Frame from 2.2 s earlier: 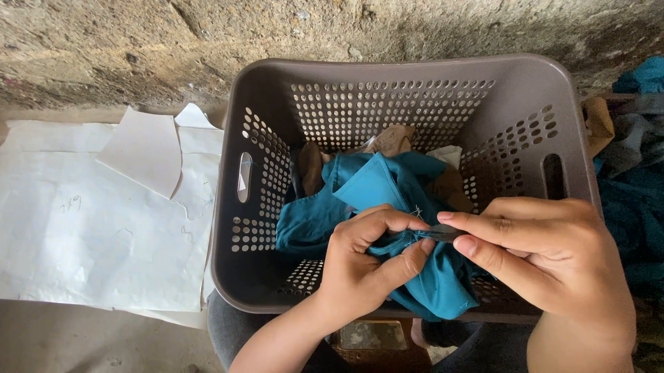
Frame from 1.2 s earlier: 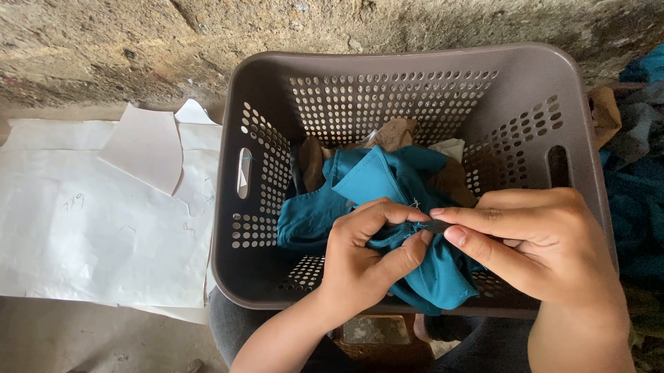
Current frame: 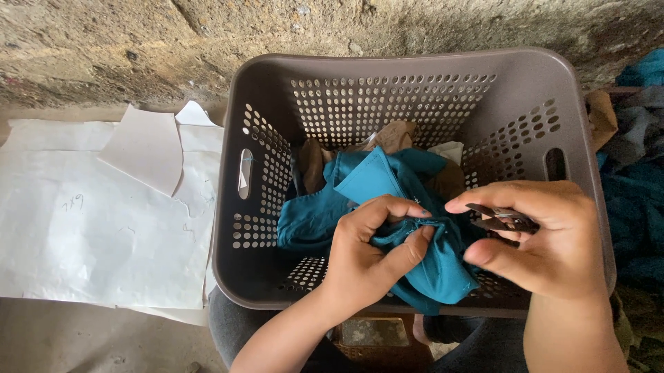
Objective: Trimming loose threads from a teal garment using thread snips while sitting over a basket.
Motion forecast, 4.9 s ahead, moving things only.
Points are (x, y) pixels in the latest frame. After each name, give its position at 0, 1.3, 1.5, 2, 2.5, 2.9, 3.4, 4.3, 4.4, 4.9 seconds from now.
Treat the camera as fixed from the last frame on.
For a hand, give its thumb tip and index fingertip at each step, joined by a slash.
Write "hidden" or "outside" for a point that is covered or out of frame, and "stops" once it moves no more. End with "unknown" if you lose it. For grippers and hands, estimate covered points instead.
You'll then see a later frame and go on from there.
teal garment: (382, 197) (377, 201) (382, 200) (395, 200) (395, 203) (392, 203) (388, 198) (411, 224) (401, 225) (404, 207)
black thread snips: (502, 219) (514, 227) (511, 255) (493, 311) (494, 279) (499, 276) (508, 231) (561, 195) (575, 187) (479, 197)
left hand: (427, 231)/(425, 218) (416, 247)/(429, 238) (426, 259)/(418, 241) (424, 248)/(427, 239) (427, 254)/(428, 245) (429, 254)/(422, 239) (421, 243)/(422, 229) (406, 217)/(412, 223) (391, 203)/(396, 208) (408, 221)/(384, 184)
right hand: (468, 250)/(457, 207) (466, 244)/(452, 207) (447, 263)/(445, 242) (436, 280)/(466, 283) (432, 274)/(471, 270) (439, 251)/(434, 247) (453, 214)/(450, 209) (533, 179)/(514, 192) (539, 165)/(531, 213) (432, 188)/(478, 210)

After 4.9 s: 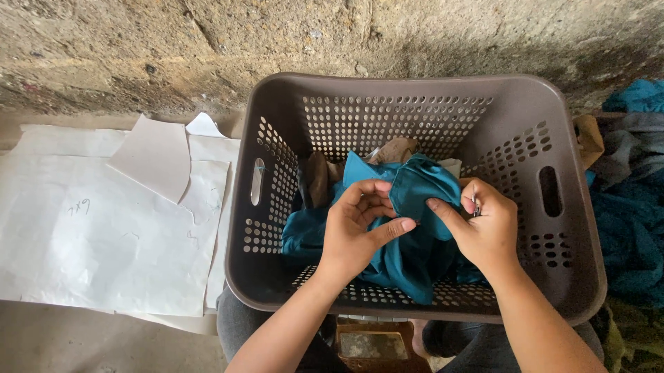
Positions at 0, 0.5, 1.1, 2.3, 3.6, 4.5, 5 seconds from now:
teal garment: (407, 212) (395, 212) (395, 216) (389, 215) (404, 214) (412, 216) (409, 218)
black thread snips: (475, 205) (443, 245) (501, 235) (477, 302) (501, 243) (559, 185) (533, 183)
left hand: (411, 224)/(389, 191) (388, 219)/(382, 206) (398, 236)/(387, 191) (346, 198)/(348, 189) (426, 291)/(404, 275) (340, 195)/(353, 199) (372, 211)/(368, 218)
right hand: (432, 197)/(474, 217) (398, 220)/(446, 240) (464, 203)/(494, 240) (435, 250)/(451, 264) (471, 209)/(495, 247) (510, 181)/(538, 203) (510, 209)/(507, 194)

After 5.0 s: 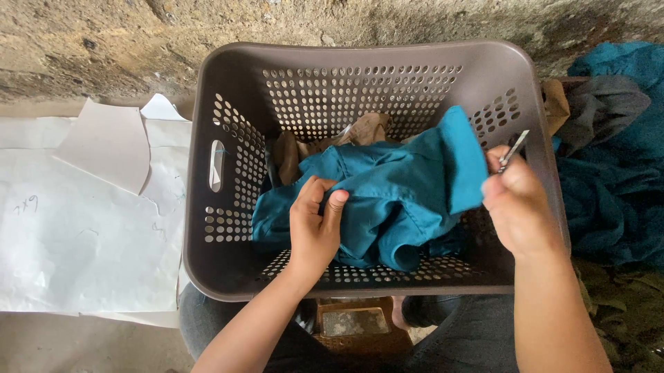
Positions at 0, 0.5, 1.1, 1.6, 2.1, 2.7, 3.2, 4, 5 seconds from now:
teal garment: (384, 197) (414, 179) (411, 172) (405, 172) (407, 193) (372, 201) (380, 200) (362, 205) (379, 228)
black thread snips: (510, 154) (594, 166) (522, 159) (540, 169) (552, 165) (470, 235) (519, 212) (522, 237) (502, 192)
left hand: (344, 192)/(341, 200) (343, 209)/(349, 183) (413, 308)/(437, 279) (331, 188)/(338, 200) (379, 236)/(399, 241) (299, 190)/(360, 185) (309, 192)/(335, 195) (283, 230)/(322, 187) (312, 259)/(329, 222)
right hand: (488, 183)/(484, 167) (524, 158)/(574, 173) (476, 164)/(493, 135) (479, 188)/(520, 181) (483, 165)/(530, 175) (412, 242)/(462, 246) (470, 199)/(502, 219) (484, 211)/(478, 218) (433, 232)/(470, 212)

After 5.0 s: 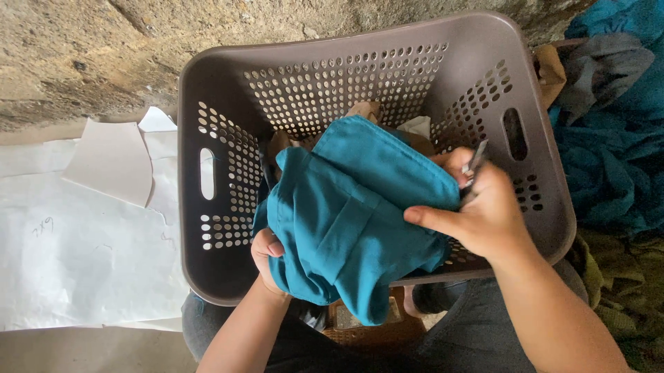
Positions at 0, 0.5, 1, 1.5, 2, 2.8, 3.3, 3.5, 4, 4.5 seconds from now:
teal garment: (358, 218) (360, 218) (393, 201) (382, 198) (349, 198) (348, 191) (308, 198) (303, 196) (316, 224) (370, 245)
black thread snips: (473, 168) (466, 161) (548, 130) (535, 136) (431, 177) (471, 170) (427, 158) (448, 145) (533, 165) (486, 225)
left hand: (299, 255)/(312, 217) (324, 283)/(328, 268) (331, 289)/(343, 272) (309, 246)/(352, 227) (273, 220)/(315, 188) (344, 257)/(348, 205) (214, 228)/(232, 175) (217, 214)/(201, 186) (167, 145)/(137, 162) (354, 285)/(324, 211)
right hand: (407, 216)/(444, 192) (405, 187)/(454, 182) (493, 119)/(524, 141) (498, 116)/(512, 142) (414, 150)/(434, 168) (423, 148)/(457, 188) (380, 203)/(427, 176) (418, 153)/(442, 164) (472, 206)/(514, 196) (470, 267)/(479, 245)

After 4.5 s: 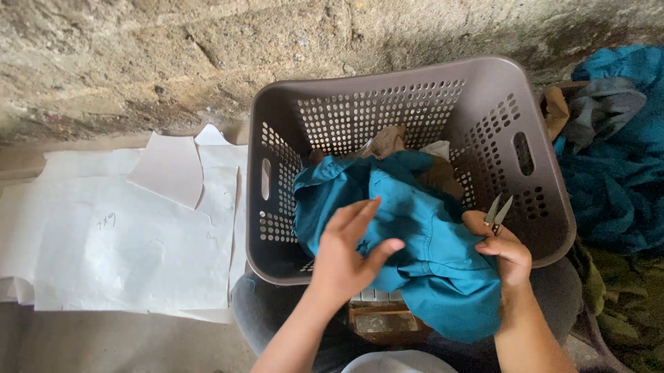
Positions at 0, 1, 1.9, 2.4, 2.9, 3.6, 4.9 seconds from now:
teal garment: (405, 233) (393, 271) (418, 260) (455, 265) (425, 241) (435, 226) (400, 233)
black thread snips: (495, 220) outside (625, 326) hidden hidden (646, 233) (501, 269)
left hand: (400, 246)/(378, 198) (342, 328)/(340, 327) (376, 290)/(358, 256) (351, 299)/(359, 279) (345, 243)/(351, 257) (327, 221)/(315, 209) (447, 284)/(418, 250)
right hand: (482, 249)/(490, 236) outside (573, 288)/(599, 336) unknown

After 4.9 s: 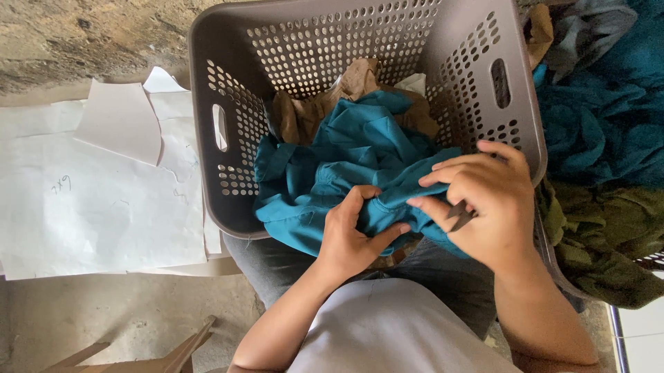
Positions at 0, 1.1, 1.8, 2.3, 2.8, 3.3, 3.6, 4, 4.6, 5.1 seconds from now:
teal garment: (358, 181) (341, 193) (358, 187) (356, 188) (352, 182) stops
black thread snips: (460, 214) (410, 147) (474, 309) (426, 292) (500, 261) (403, 298) (448, 276) (419, 290) (477, 268) (405, 263)
left hand: (408, 231)/(380, 198) (409, 293)/(400, 283) (391, 261)/(391, 259) (403, 255)/(395, 252) (372, 235)/(373, 225) (380, 237)/(381, 235) (371, 228)/(367, 223) (373, 234)/(373, 231) (370, 231)/(378, 236) (376, 226)/(374, 246)
right hand: (417, 185)/(457, 205) (376, 154)/(411, 166) (394, 255)/(448, 280) (425, 236)/(430, 258) (447, 232)/(472, 252) (395, 240)/(398, 251) (419, 250)/(436, 275) (377, 241)/(416, 263) (433, 236)/(459, 264) (403, 265)/(399, 271)

